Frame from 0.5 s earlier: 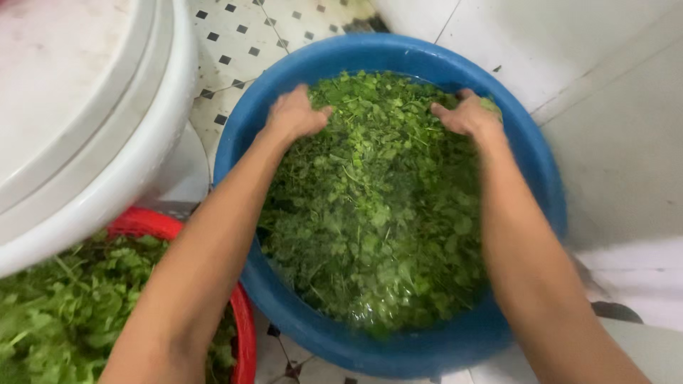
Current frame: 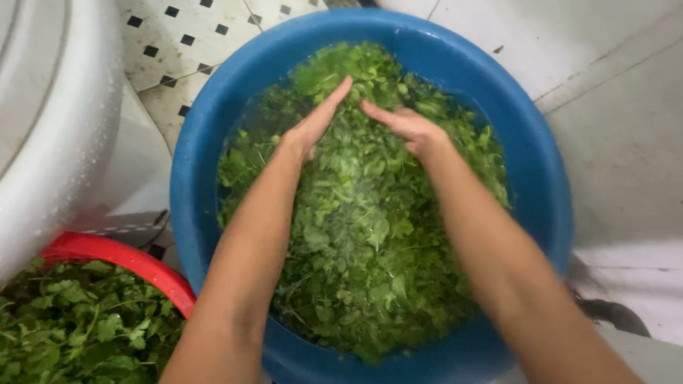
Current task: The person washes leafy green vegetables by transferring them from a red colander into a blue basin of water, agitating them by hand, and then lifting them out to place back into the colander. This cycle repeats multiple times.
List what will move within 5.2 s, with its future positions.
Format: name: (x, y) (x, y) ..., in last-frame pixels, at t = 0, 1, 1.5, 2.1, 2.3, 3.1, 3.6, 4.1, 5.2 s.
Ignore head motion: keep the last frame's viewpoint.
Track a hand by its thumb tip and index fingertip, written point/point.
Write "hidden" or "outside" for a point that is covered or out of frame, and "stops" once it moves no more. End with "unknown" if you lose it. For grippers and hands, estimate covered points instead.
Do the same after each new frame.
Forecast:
bunch of leafy greens: (361, 133) (373, 163) (385, 216) (390, 203) (448, 134) (424, 161) (307, 180) outside (60, 359)
left hand: (351, 84)/(338, 86) (327, 189)/(284, 142) (366, 250)/(344, 227) (432, 209)/(419, 213) (593, 231)/(547, 178) (319, 260)/(290, 237) outside outside outside
right hand: (360, 103)/(402, 106) (414, 170)/(451, 129) (427, 238)/(453, 219) (378, 247)/(398, 196) (465, 164)/(453, 129) (486, 283)/(464, 190) (287, 315)/(266, 265) outside outside

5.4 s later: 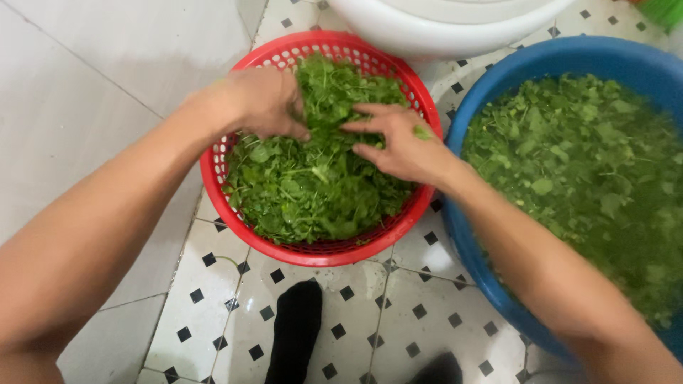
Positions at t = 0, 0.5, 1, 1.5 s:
left hand: (296, 137)/(288, 125) (503, 139)/(455, 128) (530, 194)/(521, 184) (603, 127)/(599, 113)
right hand: (360, 146)/(351, 124) (504, 118)/(495, 112) (572, 226)/(574, 206) (605, 125)/(623, 110)

